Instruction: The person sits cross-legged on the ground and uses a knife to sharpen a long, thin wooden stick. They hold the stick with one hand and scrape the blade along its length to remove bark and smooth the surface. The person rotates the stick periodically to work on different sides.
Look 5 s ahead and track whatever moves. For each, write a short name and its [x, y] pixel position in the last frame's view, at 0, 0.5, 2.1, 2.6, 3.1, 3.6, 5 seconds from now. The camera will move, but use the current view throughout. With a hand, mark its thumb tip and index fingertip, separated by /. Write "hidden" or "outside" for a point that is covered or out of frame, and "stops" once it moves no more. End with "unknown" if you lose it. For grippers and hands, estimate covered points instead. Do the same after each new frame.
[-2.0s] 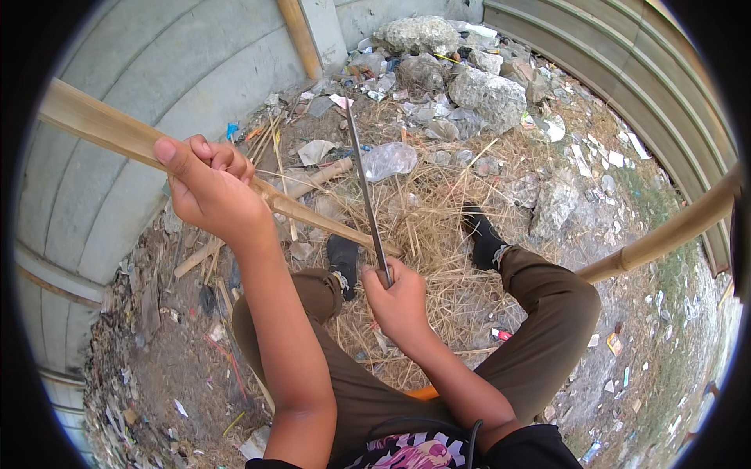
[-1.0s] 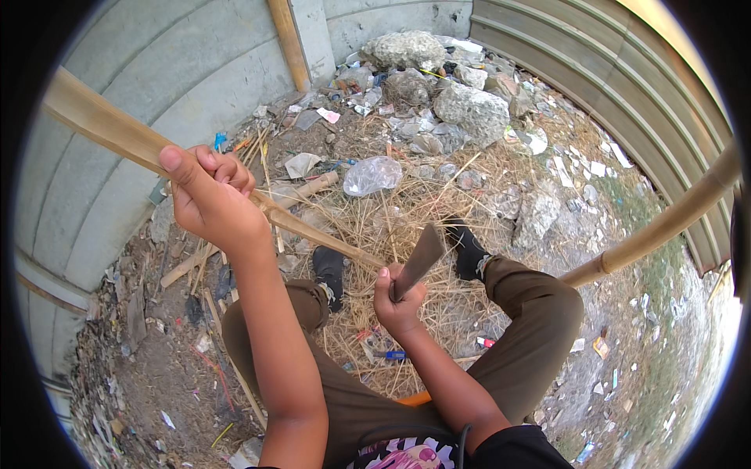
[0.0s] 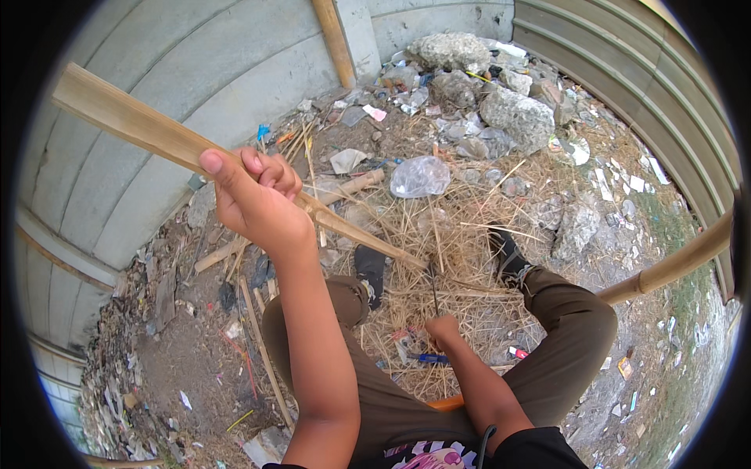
long thin bamboo stick: [310, 205] [304, 210] [316, 251] [351, 367] [339, 361] [361, 360] [370, 355]
blue utility knife: [429, 358] [429, 358] [436, 289] [398, 326] [383, 326] [376, 322] [430, 292]
left hand: [198, 157]/[255, 170] [193, 163]/[246, 175] [273, 245]/[312, 224] [256, 431]/[296, 379] [241, 414]/[278, 370] [254, 413]/[289, 368] [287, 462]/[313, 422]
right hand: [423, 320]/[426, 328] [437, 333]/[442, 332] [411, 300]/[428, 312] [389, 334]/[394, 341] [379, 335]/[386, 336] [382, 330]/[387, 331] [432, 304]/[434, 302]

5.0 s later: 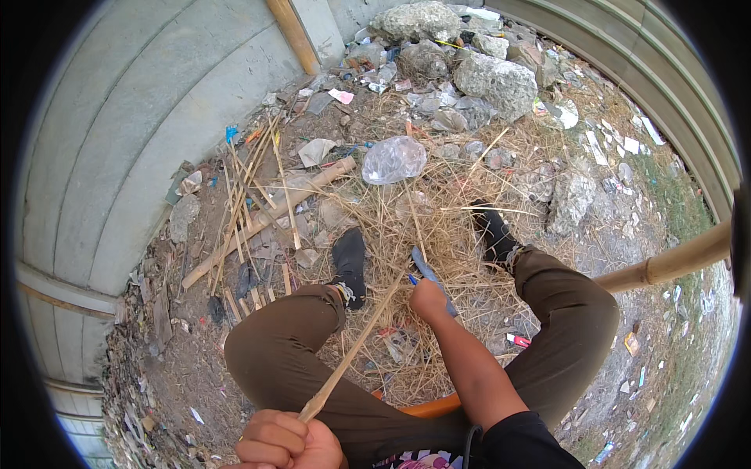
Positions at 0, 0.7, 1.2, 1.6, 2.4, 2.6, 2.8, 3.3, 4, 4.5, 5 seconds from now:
long thin bamboo stick: [319, 399] [304, 396] [304, 424] [323, 417] [323, 408] [318, 410] [320, 415] [320, 419] [308, 414] [319, 414] [297, 424]
blue utility knife: [415, 281] [420, 278] [375, 357] [383, 319] [385, 315] [364, 334] [345, 382] [347, 384] [329, 378] [376, 343] [349, 371]
left hand: outside outside/[260, 468] outside/[265, 449] outside/[266, 457] outside/[262, 456] outside/[256, 453] outside/[261, 457] outside/[264, 460] outside/[252, 445] outside/[262, 453] outside
right hand: [417, 296]/[419, 293] [412, 294]/[419, 296] [366, 361]/[375, 365] [383, 330]/[389, 333] [379, 327]/[388, 332] [366, 346]/[374, 347] [351, 387]/[361, 383] [347, 396]/[356, 389] [351, 376]/[363, 369] [373, 365]/[381, 364] [352, 386]/[364, 385]

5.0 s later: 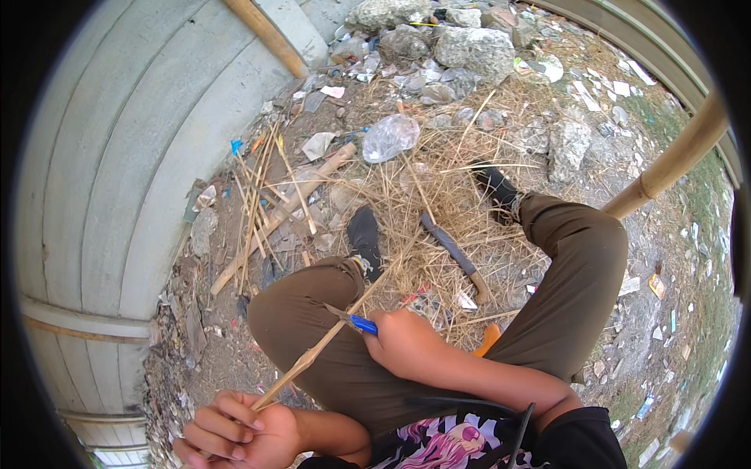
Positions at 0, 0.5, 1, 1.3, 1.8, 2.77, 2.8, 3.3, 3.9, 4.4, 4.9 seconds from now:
long thin bamboo stick: [306, 359] [329, 359] [327, 354] [317, 352] [322, 354] [319, 357] [322, 359] [328, 367] [328, 355] [342, 361] [319, 358]
blue utility knife: [365, 325] [396, 293] [363, 337] [382, 303] [370, 329] [407, 262] [412, 261] [427, 250] [393, 336] [406, 314] [400, 298]
left hand: outside/[209, 450] outside/[246, 456] outside/[224, 454] outside/[222, 448] outside/[217, 453] outside outside outside outside outside outside/[240, 466]
right hand: [369, 339]/[382, 338] [390, 314]/[401, 315] [375, 341]/[387, 344] [386, 321]/[399, 326] [376, 328]/[388, 332] [417, 280]/[421, 280] [420, 278]/[423, 277] [435, 264]/[439, 260] [389, 334]/[402, 340] [401, 329]/[413, 333] [402, 318]/[413, 318]

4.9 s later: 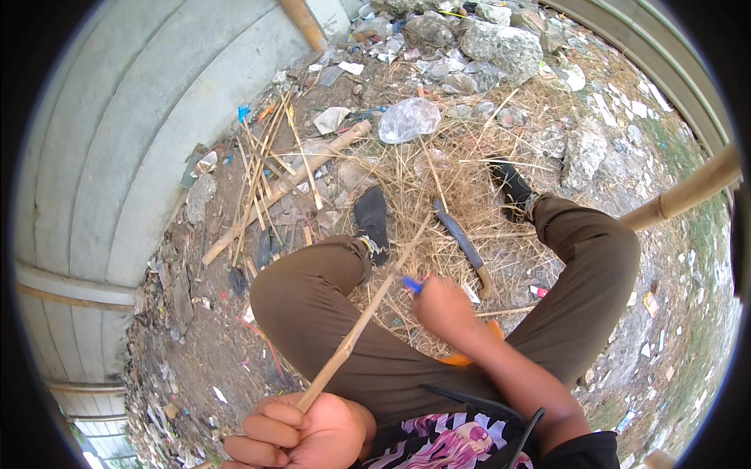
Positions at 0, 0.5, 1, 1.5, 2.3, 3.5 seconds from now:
long thin bamboo stick: [345, 348] [344, 349] [346, 352] [313, 352] [314, 352] [329, 349]
blue utility knife: [413, 285] [395, 309] [380, 352] [355, 349] [357, 351] [360, 357]
left hand: outside outside outside outside/[217, 436] outside/[223, 445] outside/[208, 455]
right hand: [413, 306]/[424, 307] [394, 326]/[406, 330] [383, 350]/[395, 347] [360, 353]/[369, 346] [349, 360]/[373, 351] [364, 359]/[384, 353]

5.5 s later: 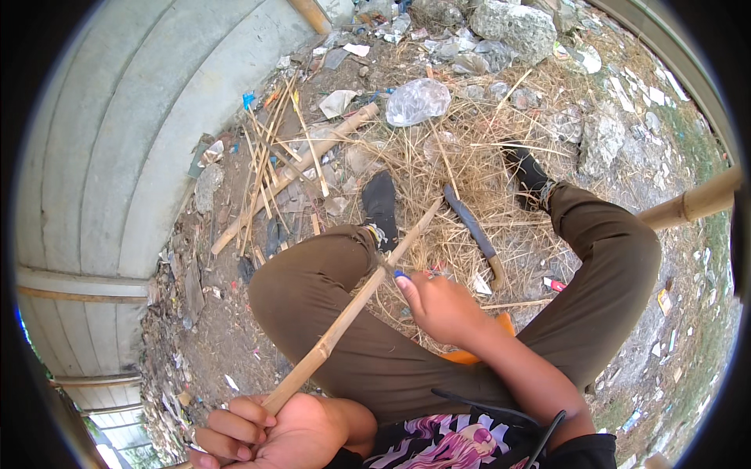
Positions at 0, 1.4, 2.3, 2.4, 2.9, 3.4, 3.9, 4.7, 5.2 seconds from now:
long thin bamboo stick: [324, 346] [342, 356] [366, 372] [368, 373] [371, 368] [333, 358] [344, 370] [374, 371] [383, 365]
blue utility knife: [399, 276] [428, 242] [398, 361] [400, 358] [407, 306] [374, 307] [383, 311] [413, 298] [424, 263]
left hand: outside/[217, 457] outside outside outside outside outside outside outside outside
right hand: [391, 296]/[408, 305] [431, 245]/[435, 265] [401, 376]/[421, 373] [402, 372]/[425, 367] [414, 321]/[424, 322] [379, 316]/[398, 316] [395, 316]/[409, 311] [411, 314]/[418, 303] [426, 266]/[433, 274]

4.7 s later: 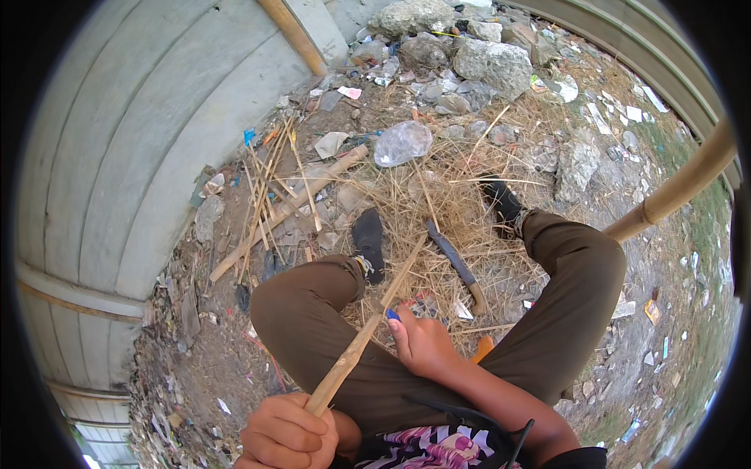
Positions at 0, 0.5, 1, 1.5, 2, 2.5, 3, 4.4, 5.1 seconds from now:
long thin bamboo stick: [349, 358] [358, 356] [358, 359] [314, 350] [327, 347] [342, 355] [342, 360] [349, 361] [350, 360]
blue utility knife: [392, 315] [404, 288] [418, 278] [414, 287] [382, 356] [387, 333] [379, 323] [393, 312] [404, 290]
left hand: outside outside outside [196, 464]/[191, 424] outside/[233, 444] outside/[237, 464] outside/[237, 467] outside outside
right hand: [390, 329]/[398, 321] [406, 290]/[413, 298] [417, 283]/[426, 285] [413, 262]/[409, 285] [379, 364]/[392, 354] [381, 349]/[398, 345] [379, 333]/[396, 339] [396, 317]/[410, 326] [404, 296]/[412, 311]

